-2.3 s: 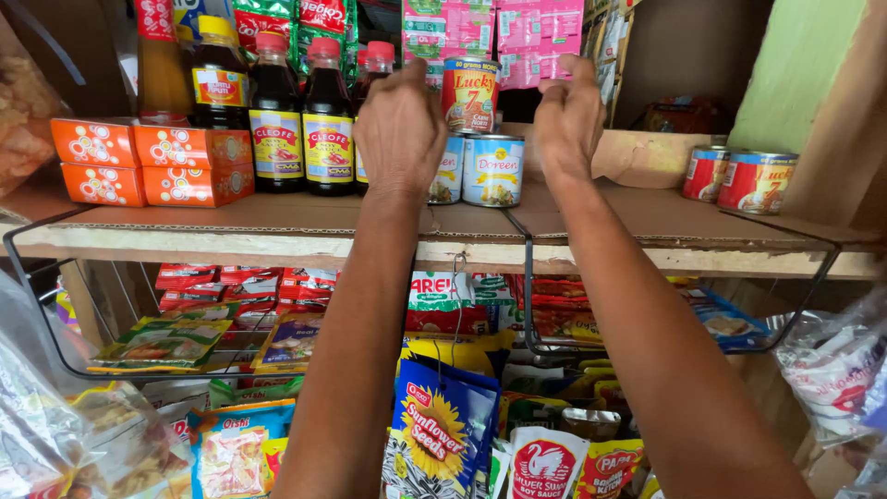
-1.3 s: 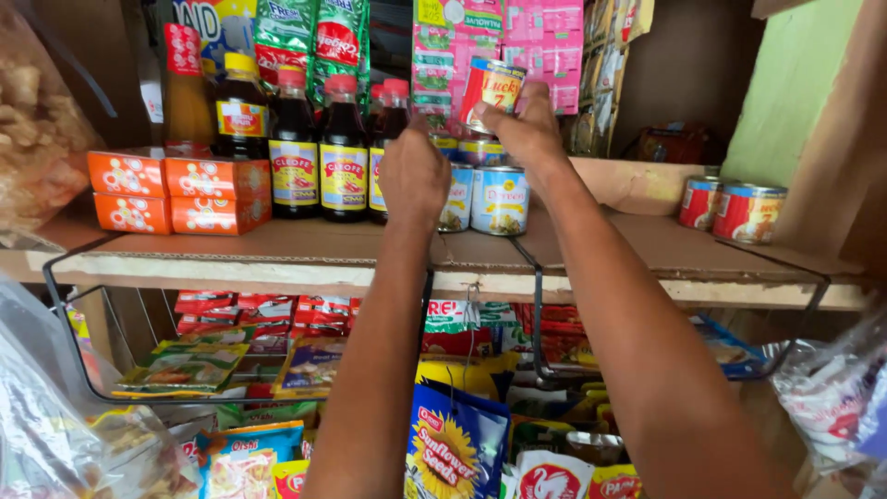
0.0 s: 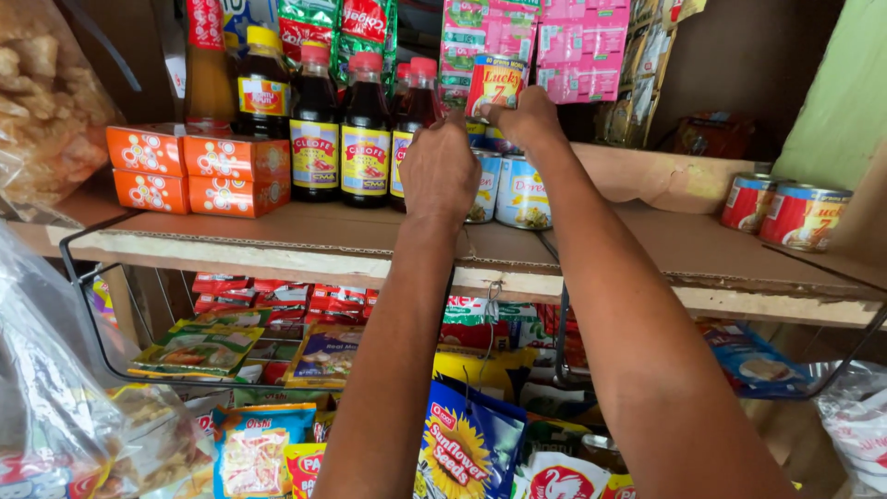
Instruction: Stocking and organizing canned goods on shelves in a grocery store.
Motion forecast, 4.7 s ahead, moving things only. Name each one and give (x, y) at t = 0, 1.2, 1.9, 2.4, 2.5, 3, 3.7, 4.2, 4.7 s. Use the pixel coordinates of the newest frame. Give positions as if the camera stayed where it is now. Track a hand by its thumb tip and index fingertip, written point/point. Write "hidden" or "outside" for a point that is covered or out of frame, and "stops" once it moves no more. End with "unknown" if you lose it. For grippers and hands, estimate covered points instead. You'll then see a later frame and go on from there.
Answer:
left hand: (455, 147)/(460, 128) (481, 166)/(478, 163) (479, 165)/(493, 144) (480, 168)/(495, 144) (478, 168)/(493, 145) (487, 174)/(494, 138) (798, 445)/(810, 388) outside outside
right hand: (482, 113)/(509, 112) (509, 121)/(517, 117) (516, 157)/(512, 152) (517, 158)/(510, 150) (515, 158)/(510, 152) (523, 152)/(519, 140) (880, 464)/(853, 401) outside outside

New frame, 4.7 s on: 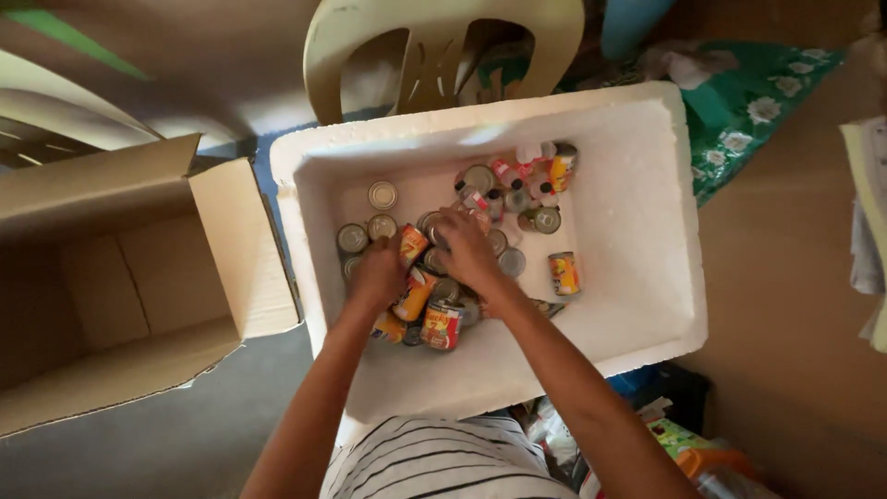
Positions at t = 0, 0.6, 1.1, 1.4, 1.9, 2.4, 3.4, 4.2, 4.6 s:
red Lucky 7 can: (477, 182) (477, 182) (477, 182) (477, 182) hidden hidden (497, 199) (440, 273) (428, 282)
small orange-label can: (412, 244) (403, 219) (417, 208) (413, 206) (406, 204) stops
small clear bottle with black cap: hidden hidden hidden hidden (467, 176) (469, 174) (483, 211) (427, 259) (460, 259)
left hand: (399, 262)/(401, 242) (408, 238)/(389, 206) (411, 217)/(417, 203) (408, 217)/(412, 201) (414, 220)/(414, 200) (428, 256)/(429, 228) (423, 268)/(424, 241) (448, 307)/(432, 255) (442, 310)/(425, 262)
right hand: (439, 252)/(433, 222) (440, 204)/(443, 175) (450, 209)/(446, 198) (475, 202)/(478, 197) (481, 189)/(484, 149) (467, 193)/(485, 147) (474, 214)/(505, 176) (437, 293)/(436, 264) (426, 275)/(411, 251)

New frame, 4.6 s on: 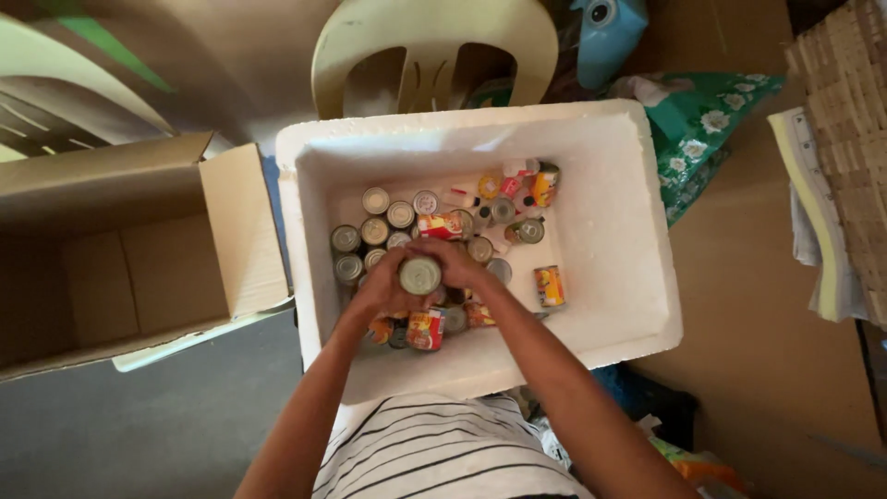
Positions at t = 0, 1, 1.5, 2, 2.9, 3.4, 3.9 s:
red Lucky 7 can: (420, 274) (425, 253) (423, 238) (424, 232) (422, 228) (406, 204) (397, 222)
small clear bottle with black cap: (450, 248) (521, 257) stops
left hand: (432, 298)/(418, 253) (433, 272)/(418, 228) (399, 219)/(412, 222) (401, 221)/(407, 206) (422, 223)/(410, 217) (410, 241)/(387, 170) (412, 258)/(379, 181)
right hand: (419, 269)/(405, 245) (543, 231)/(545, 231) (432, 206)/(414, 206) (449, 202)/(431, 203) (450, 196)/(430, 198) (436, 203)/(419, 181) (421, 210)/(406, 204)

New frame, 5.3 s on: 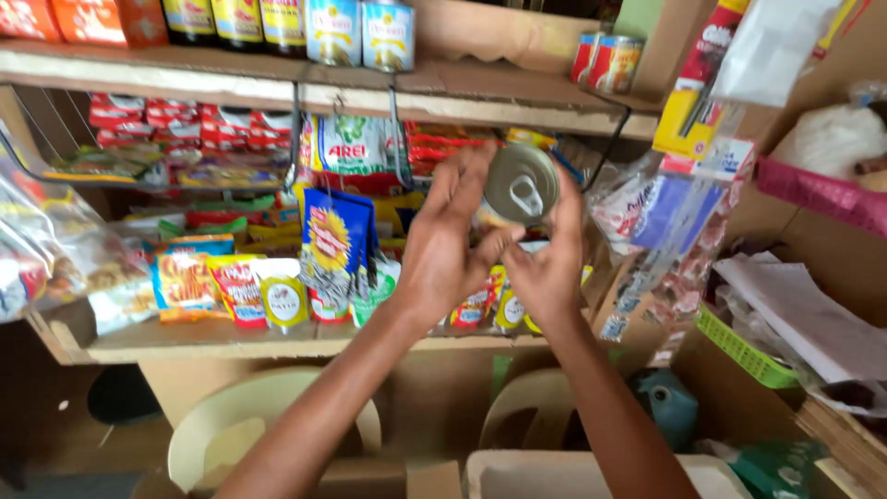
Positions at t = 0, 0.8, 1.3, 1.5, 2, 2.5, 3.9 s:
red Lucky 7 can: (518, 187) outside outside outside outside (425, 21) (429, 36)
left hand: (515, 234)/(489, 142) (441, 33)/outside outside outside (417, 15)/outside (423, 37)/(420, 2) (411, 8)/(400, 17)
right hand: (499, 226)/(549, 163) (448, 30)/outside (433, 19)/outside (433, 15)/outside (434, 25)/outside (423, 50)/(448, 6) (432, 25)/(441, 9)

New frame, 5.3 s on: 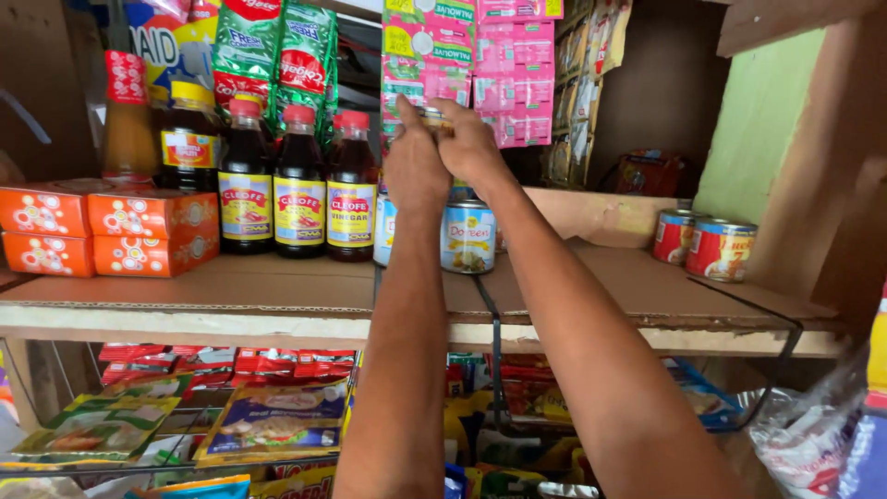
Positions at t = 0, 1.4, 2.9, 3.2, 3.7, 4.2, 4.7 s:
red Lucky 7 can: (432, 128) (542, 210) (536, 224) stops
left hand: (441, 137)/(393, 97) (519, 196)/(521, 191) (514, 196)/(512, 197) (505, 203)/(502, 210) (499, 201)/(496, 205) stops
right hand: (440, 132)/(432, 100) (533, 197)/(550, 193) (538, 210)/(535, 202) (541, 218)/(538, 209) (547, 212)/(540, 201) (549, 226)/(537, 210) (547, 225)/(543, 208)

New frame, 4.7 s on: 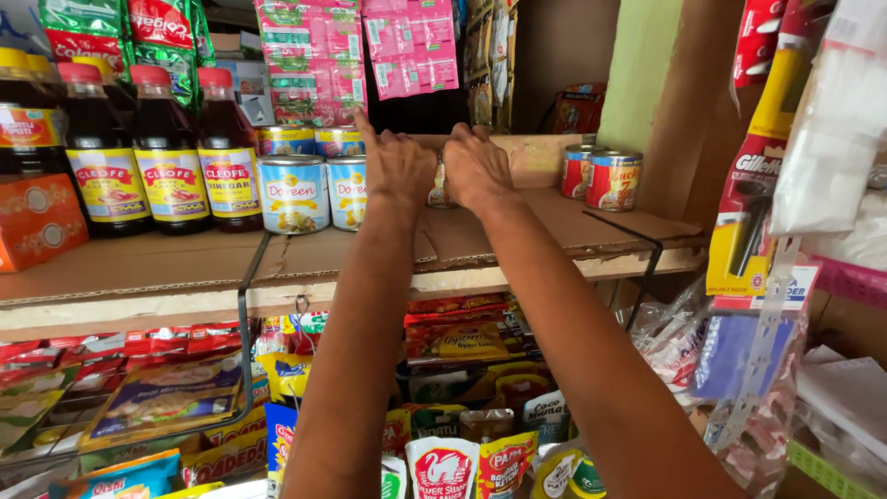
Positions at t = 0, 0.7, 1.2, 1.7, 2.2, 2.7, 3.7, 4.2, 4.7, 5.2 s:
left hand: (416, 157)/(409, 163) (421, 162)/(419, 167) (449, 132)/(450, 126) (528, 177)/(521, 181) (679, 363)/(674, 344) outside outside outside outside outside
right hand: (461, 178)/(456, 161) (457, 181)/(452, 166) (473, 166)/(461, 128) (553, 194)/(544, 152) (693, 380)/(703, 330) outside outside outside outside outside

